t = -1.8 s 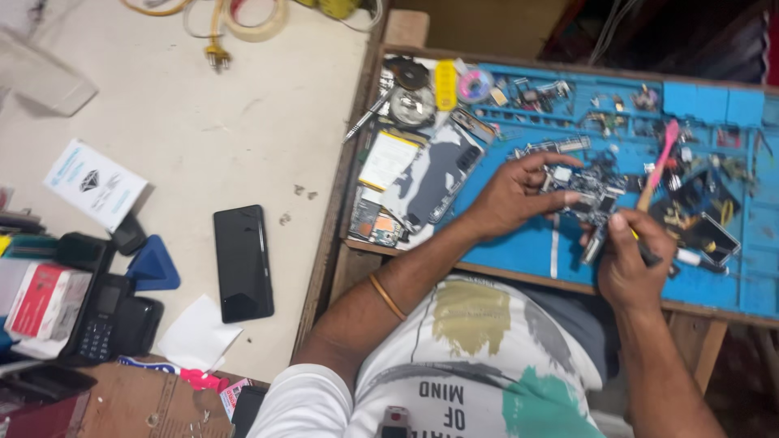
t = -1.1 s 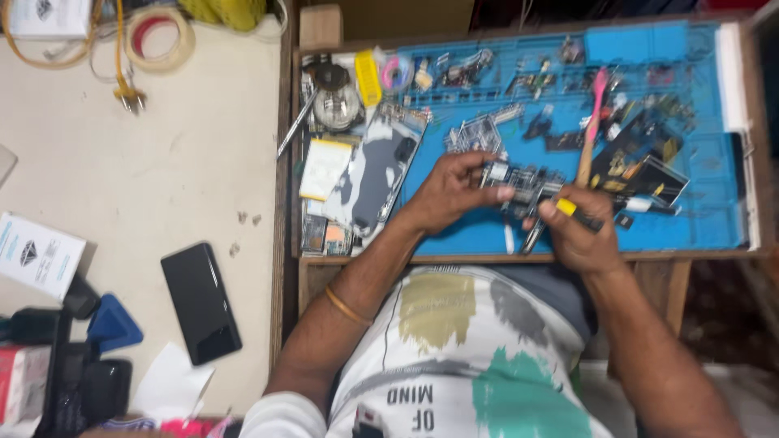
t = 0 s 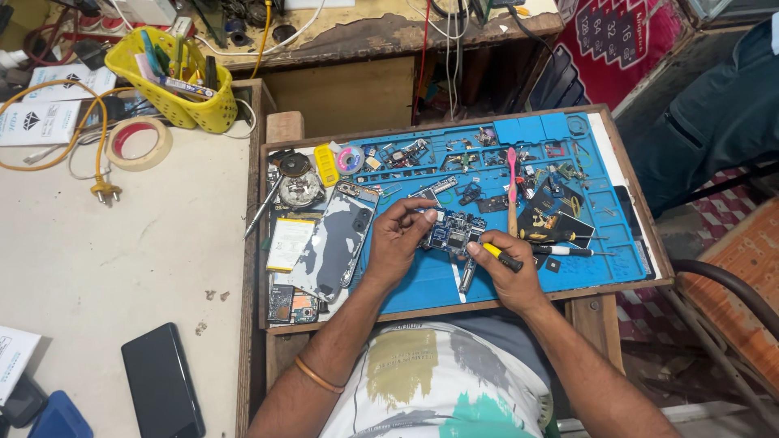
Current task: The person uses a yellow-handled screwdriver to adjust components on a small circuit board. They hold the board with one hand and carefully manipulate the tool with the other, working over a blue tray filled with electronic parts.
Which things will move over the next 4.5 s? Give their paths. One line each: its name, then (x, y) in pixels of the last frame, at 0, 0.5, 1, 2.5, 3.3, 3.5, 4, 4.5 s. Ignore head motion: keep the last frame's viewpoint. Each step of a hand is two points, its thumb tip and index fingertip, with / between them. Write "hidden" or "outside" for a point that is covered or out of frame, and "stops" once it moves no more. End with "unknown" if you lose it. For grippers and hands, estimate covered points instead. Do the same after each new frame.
small blue circuit board: (454, 234) (439, 226) (434, 218) (432, 210) (435, 205) (436, 207) (446, 220) (461, 234)
yellow and black screwdriver: (493, 251) (489, 253) (488, 255) (505, 249) (512, 254) (507, 258) (509, 273) (519, 259)
left hand: (432, 215)/(435, 205) (414, 204)/(417, 195) (410, 203)/(409, 190) (447, 236)/(403, 204) (442, 231)/(404, 195) (442, 232)/(404, 191) (445, 246)/(417, 198) (456, 264)/(438, 209)
right hand: (471, 248)/(465, 254) (468, 255)/(462, 248) (467, 257)/(459, 250) (480, 239)/(489, 226) (484, 244)/(494, 235) (480, 250)/(491, 238) (475, 280)/(486, 260) (494, 246)/(483, 259)

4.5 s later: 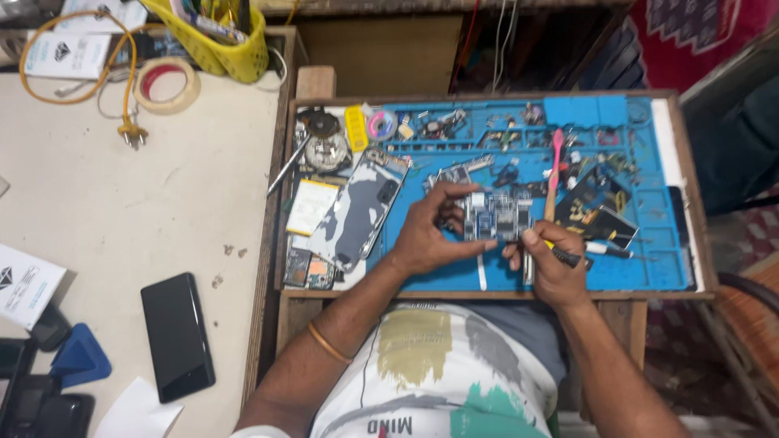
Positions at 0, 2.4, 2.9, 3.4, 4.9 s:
small blue circuit board: (497, 217) (482, 220) (480, 220) (481, 220) (454, 199)
yellow and black screwdriver: (555, 249) (534, 243) (533, 243) (534, 243) (526, 251)
left hand: (488, 247)/(476, 187) outside unknown
right hand: (531, 233)/(515, 245) (510, 233)/(503, 248) (508, 233)/(502, 250) (511, 234)/(503, 250) (507, 244)/(506, 225)

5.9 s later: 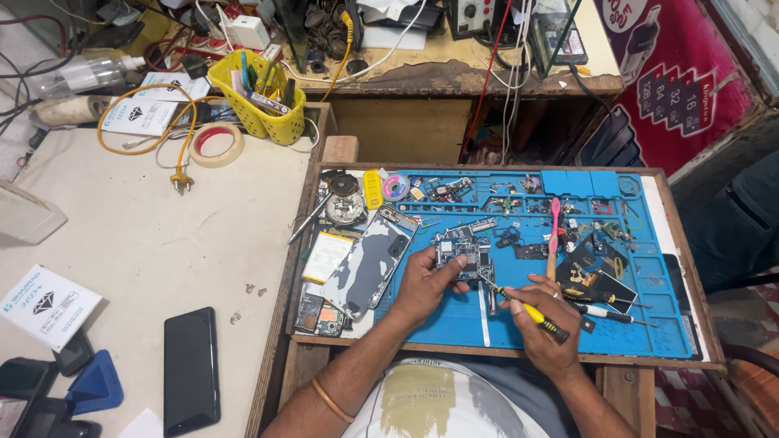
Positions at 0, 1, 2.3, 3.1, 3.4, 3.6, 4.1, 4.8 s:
small blue circuit board: (464, 259) (465, 257) (468, 252) (472, 262) (468, 257) (472, 256) (488, 273) (474, 264)
yellow and black screwdriver: (531, 311) (532, 309) (535, 302) (498, 317) (491, 323) (521, 319) (546, 314) (547, 302)
left hand: (463, 259)/(466, 260) (460, 259)/(465, 253) (463, 256)/(467, 251) (461, 261)/(469, 262) (459, 260)/(466, 260) (459, 262)/(468, 257) (474, 280)/(479, 275) (461, 269)/(470, 266)
right hand: (513, 302)/(508, 290) (516, 299)/(511, 289) (518, 296)/(512, 285) (487, 304)/(485, 290) (483, 307)/(481, 299) (505, 307)/(503, 298) (528, 299)/(523, 292) (531, 291)/(528, 281)

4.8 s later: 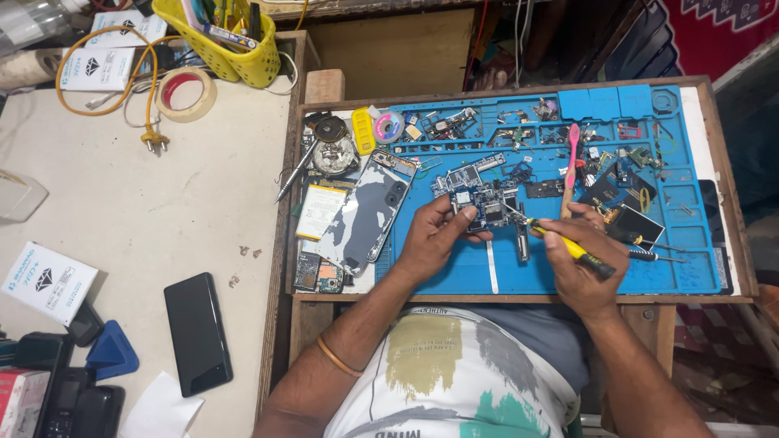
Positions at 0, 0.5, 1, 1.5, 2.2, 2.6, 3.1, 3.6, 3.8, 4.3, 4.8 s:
small blue circuit board: (484, 206) (475, 197) (476, 196) (478, 198) (476, 203) (498, 229) (498, 227) (495, 223) (499, 222) (490, 222) (487, 221)
yellow and black screwdriver: (567, 245) (542, 257) (553, 250) (534, 242) (530, 246) (555, 234) (548, 237) (539, 236) (557, 235) (538, 241) (533, 243)
left hand: (470, 211)/(480, 207) (461, 200)/(472, 197) (460, 197)/(472, 196) (459, 196)/(469, 196) (462, 202)/(457, 172) (485, 224)/(494, 198) (486, 223)/(494, 198) (485, 222)/(490, 195) (486, 222)/(491, 195) (480, 217)/(485, 192) (477, 215)/(482, 190)
right hand: (549, 233)/(546, 222) (522, 244)/(519, 234) (535, 235)/(531, 227) (502, 248)/(517, 220) (499, 254)/(515, 226) (536, 226)/(539, 206) (531, 229)/(529, 212) (522, 236)/(526, 223) (528, 231)/(537, 216) (519, 237)/(519, 211) (514, 238)/(511, 204)

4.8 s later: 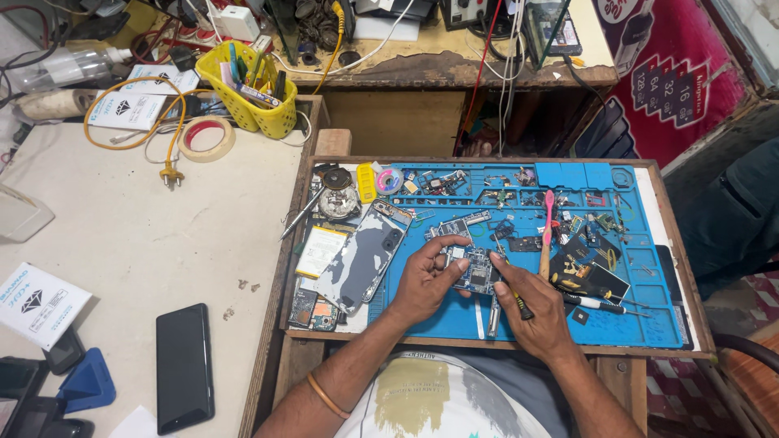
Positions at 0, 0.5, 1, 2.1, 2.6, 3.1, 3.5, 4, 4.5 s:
small blue circuit board: (472, 270) (472, 271) (465, 251) (480, 245) (485, 245) (484, 245) (484, 248) (475, 242) (478, 242)
yellow and black screwdriver: (514, 292) (514, 293) (522, 289) (535, 288) (543, 281) (546, 282) (540, 282) (538, 286) (536, 289)
left hand: (463, 264)/(468, 243) (464, 264)/(469, 243) (454, 251)/(452, 223) (447, 245)/(452, 226) (452, 253)/(449, 239) (451, 255)/(452, 233) (451, 253)/(452, 229) (447, 248)/(446, 226) (447, 248)/(450, 230)
right hand: (496, 287)/(494, 256) (496, 286)/(493, 257) (494, 294)/(503, 279) (514, 277)/(508, 291) (520, 271)/(515, 278) (527, 268)/(526, 263) (522, 271)/(521, 260) stops

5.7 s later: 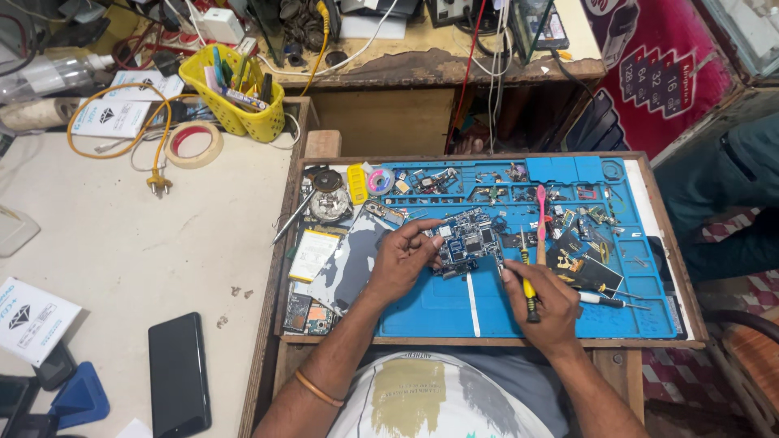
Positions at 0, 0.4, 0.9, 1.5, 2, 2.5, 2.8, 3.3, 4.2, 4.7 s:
small blue circuit board: (465, 240) (474, 259) (473, 263) (474, 259) (454, 225) (455, 239) (455, 241) (454, 247) stops
yellow and black screwdriver: (528, 287) (537, 276) (525, 278) (523, 275) (525, 287) (515, 297) (508, 295) (512, 287) (507, 288) (500, 298)
left hand: (438, 241)/(443, 224) (448, 256)/(455, 238) (452, 260)/(459, 243) (447, 249)/(455, 232) (423, 228)/(426, 212) (427, 230)/(434, 216) (428, 230)/(438, 213) (438, 233)/(445, 221) (449, 251)/(447, 223) (448, 247)/(441, 221)
right hand: (506, 272)/(509, 261) (510, 267)/(521, 245) (500, 270)/(506, 250) (501, 271)/(508, 251) (507, 278)/(510, 265) (498, 288)/(500, 270) (493, 289)/(492, 270) (495, 284)/(493, 264) (492, 287)/(488, 267) (486, 295)/(483, 275)

